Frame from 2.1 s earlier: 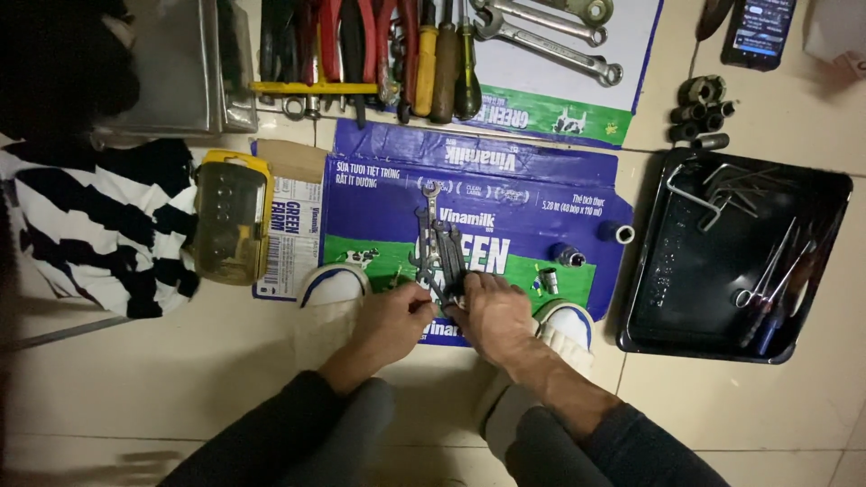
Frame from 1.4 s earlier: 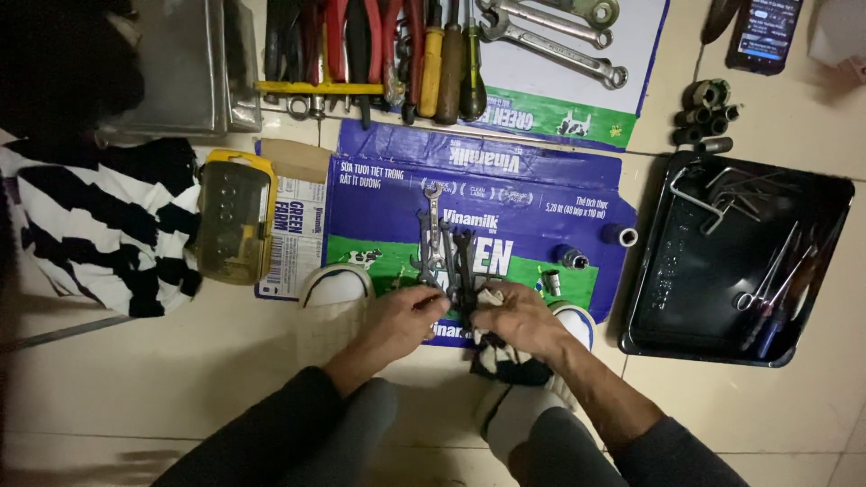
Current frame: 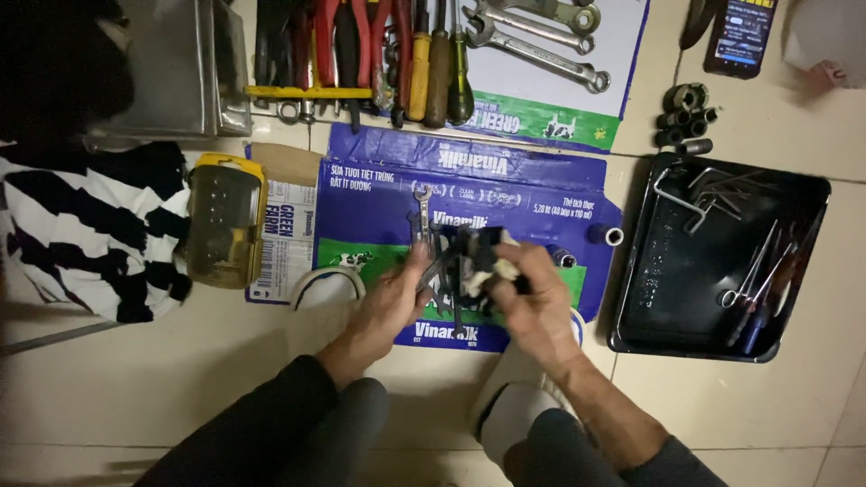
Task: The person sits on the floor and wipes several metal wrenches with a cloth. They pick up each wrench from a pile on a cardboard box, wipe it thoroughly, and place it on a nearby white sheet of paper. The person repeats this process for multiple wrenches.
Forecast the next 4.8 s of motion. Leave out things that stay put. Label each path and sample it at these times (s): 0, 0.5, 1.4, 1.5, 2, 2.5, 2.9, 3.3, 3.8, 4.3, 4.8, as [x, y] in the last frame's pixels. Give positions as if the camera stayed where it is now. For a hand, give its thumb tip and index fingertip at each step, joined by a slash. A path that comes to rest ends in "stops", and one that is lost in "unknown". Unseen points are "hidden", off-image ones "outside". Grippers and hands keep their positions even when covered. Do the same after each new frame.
black and cream striped rag: [484, 260] [486, 245] [474, 251] [502, 234] [494, 244] [503, 238] [539, 268] [508, 263] [457, 273] [543, 228] [515, 241]
dark open-end wrench: [437, 266] [451, 276] [451, 281] [463, 274] [458, 275] [469, 270] [471, 259] [462, 261] [451, 274] [457, 273] [460, 269]
left hand: [419, 241]/[429, 304] [431, 240]/[461, 291] [434, 256]/[452, 313] [434, 258]/[456, 307] [432, 254]/[456, 285] [446, 268]/[460, 321] [452, 268]/[469, 278] [450, 266]/[451, 277] [433, 245]/[443, 313] [428, 242]/[454, 308] [435, 243]/[458, 300]
right hand: [494, 285]/[488, 258] [473, 267]/[479, 252] [472, 271]/[479, 267] [490, 253]/[498, 250] [478, 277]/[488, 257] [508, 256]/[509, 247] [560, 238]/[551, 236] [506, 266]/[513, 249] [470, 290]/[462, 273] [536, 248]/[547, 223] [511, 274]/[507, 251]

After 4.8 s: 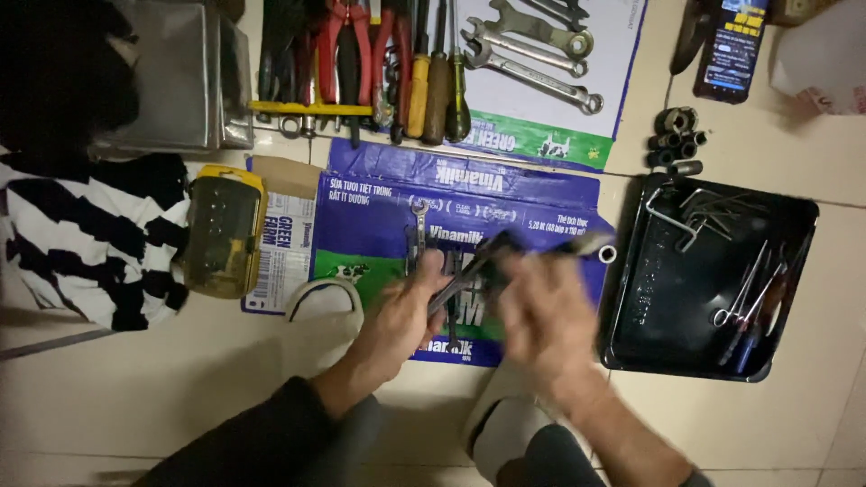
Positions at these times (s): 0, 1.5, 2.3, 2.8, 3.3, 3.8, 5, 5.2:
black and cream striped rag: [511, 257] [488, 273] [519, 256] [505, 310] [553, 269] [493, 258] [479, 267] [470, 280]
dark open-end wrench: [456, 283] [459, 292] [484, 291] [446, 292] [437, 286] [453, 308] [455, 293] [461, 289]
left hand: [432, 256]/[454, 314] [455, 280]/[475, 284] [472, 304]/[485, 295] [475, 296]/[486, 278] [460, 265]/[469, 305] [435, 252]/[475, 331] [446, 259]/[463, 322] [449, 267]/[455, 330]
right hand: [507, 289]/[503, 267] [507, 303]/[507, 271] [530, 272]/[529, 238] [498, 293]/[515, 293] [563, 266]/[555, 253] [494, 282]/[491, 262] [490, 290]/[484, 268] [475, 298]/[471, 282]

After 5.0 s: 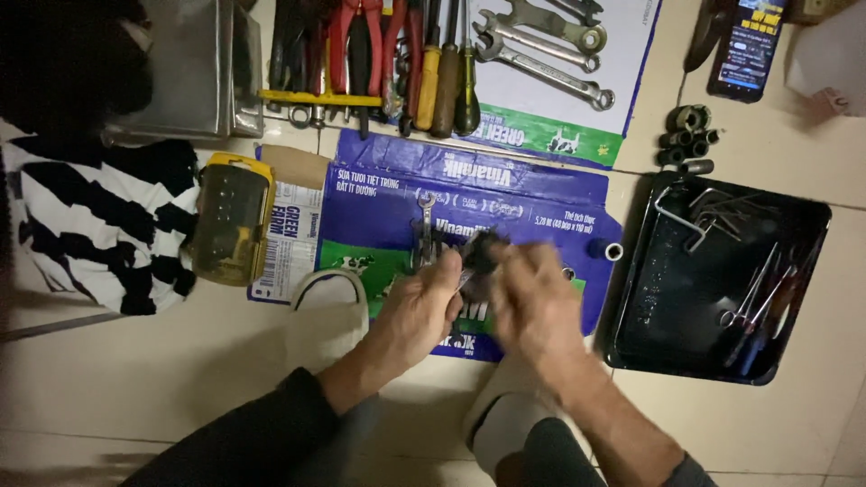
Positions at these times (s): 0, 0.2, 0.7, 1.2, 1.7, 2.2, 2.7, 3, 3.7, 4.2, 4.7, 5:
black and cream striped rag: [482, 260] [473, 273] [510, 248] [544, 270] [523, 242] [503, 257] stops
dark open-end wrench: [457, 284] [463, 281] [490, 276] [503, 289] [485, 279] [461, 274] [529, 133] [567, 30] [552, 35] [543, 38] [555, 35] outside
left hand: [449, 249]/[465, 313] [452, 258]/[457, 321] [478, 286]/[482, 312] [474, 297]/[482, 324] [459, 305]/[467, 303] [450, 298]/[446, 251] [456, 321]/[453, 289] [439, 322]/[434, 301] [410, 323]/[406, 306] [406, 317]/[401, 301] [403, 319]/[397, 301] [405, 325]/[398, 306]
right hand: [492, 282]/[486, 261] [477, 290]/[473, 274] [518, 251]/[516, 221] [511, 282]/[514, 271] [530, 288]/[527, 231] [453, 276]/[456, 299] [517, 149]/[515, 165] [569, 42]/[587, 54] [563, 26]/[568, 7] outside [585, 51]/[569, 21] outside

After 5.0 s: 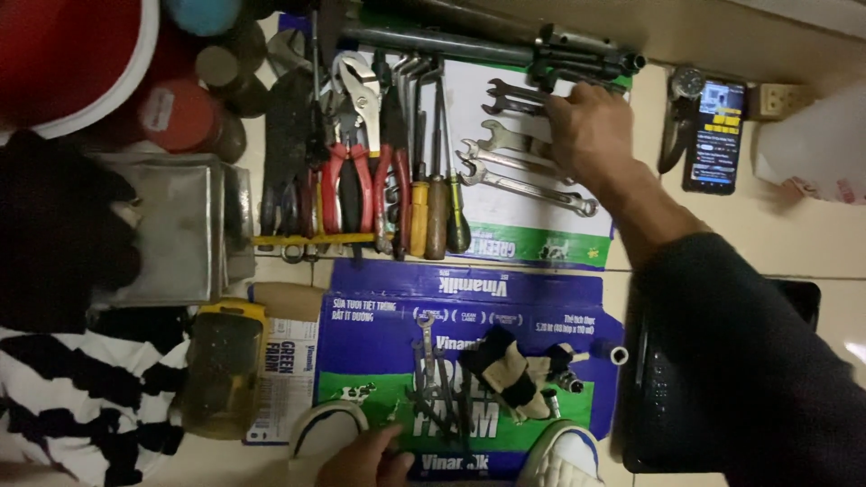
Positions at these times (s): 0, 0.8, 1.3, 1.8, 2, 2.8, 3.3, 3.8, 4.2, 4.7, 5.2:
large silver combination wrench: [528, 189] [528, 189] [528, 189] [528, 189] [528, 189] [528, 189] [528, 189] [528, 189] [528, 189] [519, 177] [519, 152]
medium silver combination wrench: [518, 162] [518, 162] [518, 162] [518, 162] [518, 162] [518, 162] [518, 162] [518, 162] [518, 162] [505, 162] [500, 138]
flat wide olive-grey wrench: [522, 142] [523, 133] [521, 130] [522, 124] [526, 122] [504, 123] stops
black double open-end wrench: [529, 93] [529, 93] [529, 93] [526, 90] [529, 87] [507, 79] [496, 87] [495, 90] [516, 94] stops
dark slim open-end wrench: [524, 104] [524, 104] [524, 104] [523, 100] [525, 97] [500, 90] [493, 96] [492, 99] [509, 102] stops
left hand: [415, 453]/[405, 426] [416, 452]/[405, 425] [415, 448]/[405, 422] [412, 447]/[402, 421] [412, 446]/[400, 421] [409, 438]/[395, 419] [407, 438]/[398, 419] [405, 435]/[397, 416] stops
right hand: [557, 117]/[557, 113] [531, 143]/[547, 137] [527, 138]/[537, 132] [530, 136]/[564, 103] [533, 134]/[559, 114] [535, 128]/[513, 69] [526, 130]/[499, 81] [510, 134]/[499, 89] [504, 175]/[516, 141] [530, 186]/[527, 161] [531, 156]/[532, 143]

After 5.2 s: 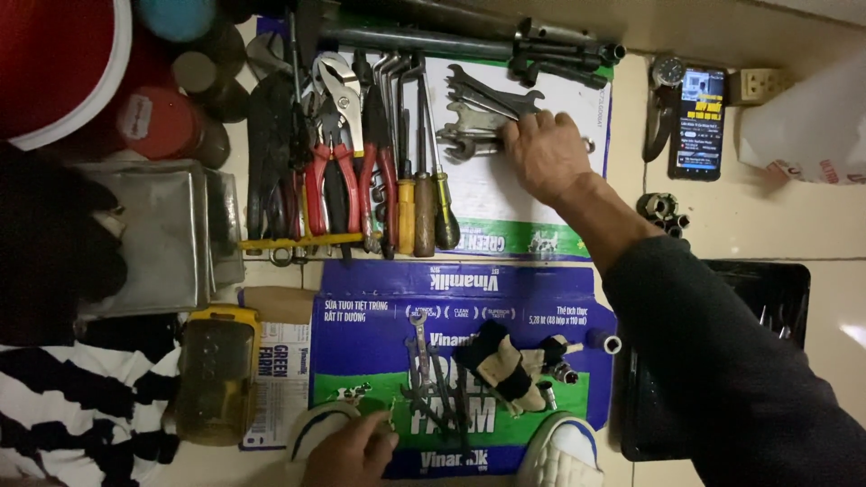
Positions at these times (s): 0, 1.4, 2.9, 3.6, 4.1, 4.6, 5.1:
black and cream striped rag: [503, 365] [503, 365] [500, 403] [488, 422] [552, 421] [540, 424] [521, 432]
small silver wrench: [421, 348] [421, 348] [421, 348] [421, 348] [417, 342] [423, 357] [465, 380]
large silver combination wrench: [503, 147] [505, 114] hidden hidden hidden hidden hidden
medium silver combination wrench: [484, 135] [488, 96] hidden hidden hidden hidden hidden
small black wrench: [424, 407] [424, 407] [429, 453] [416, 406] [412, 425] stops
left hand: [396, 436]/[391, 413] [395, 425]/[389, 412] [433, 414]/[407, 404] [407, 383]/[401, 385] [434, 378]/[413, 382] [430, 392]/[413, 398] [456, 419]/[455, 404]
right hand: [516, 151]/[517, 139] [505, 123]/[502, 97] [506, 406]/[502, 376] [505, 456]/[491, 425] [547, 428]/[554, 388] [546, 416]/[545, 385] [522, 426]/[522, 388]

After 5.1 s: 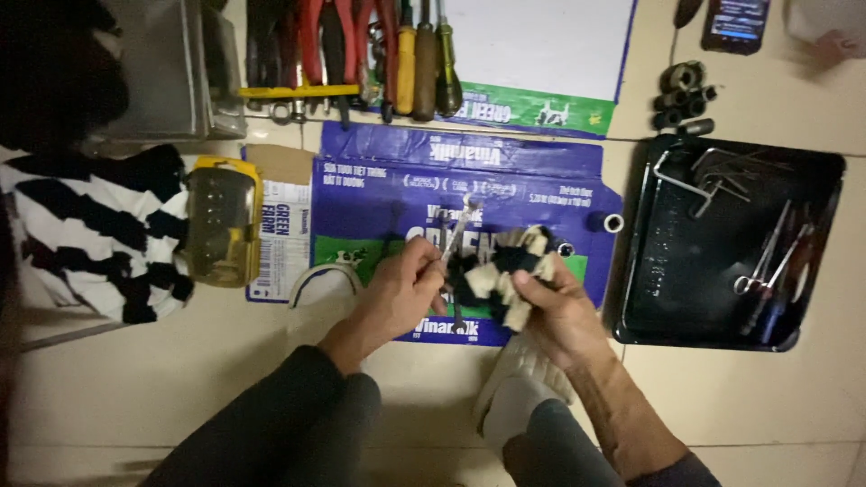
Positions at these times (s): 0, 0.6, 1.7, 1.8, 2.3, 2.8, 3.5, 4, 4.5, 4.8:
black and cream striped rag: [505, 275] [569, 217] [499, 249] [511, 249] [503, 274] [497, 286] [520, 227] [535, 225] [474, 259] [490, 242]
small silver wrench: [456, 237] [484, 263] [456, 275] [461, 274] [450, 289] [444, 277] [446, 233] [439, 243] [438, 265] [436, 259]
left hand: [444, 271]/[446, 263] [471, 279]/[477, 278] [454, 290]/[465, 289] [452, 286]/[466, 283] [439, 284]/[455, 286] [433, 280]/[441, 281] [450, 255]/[456, 286] [411, 223]/[433, 292] [419, 219]/[470, 284] [417, 211]/[439, 301]
right hand: [507, 272]/[511, 243] [570, 195]/[574, 202] [477, 248]/[484, 244] [485, 249]/[489, 238] [485, 249]/[487, 252] [495, 274]/[496, 282] [518, 221]/[524, 239] [518, 239]/[569, 176] [473, 282]/[473, 252] [482, 269]/[480, 236]

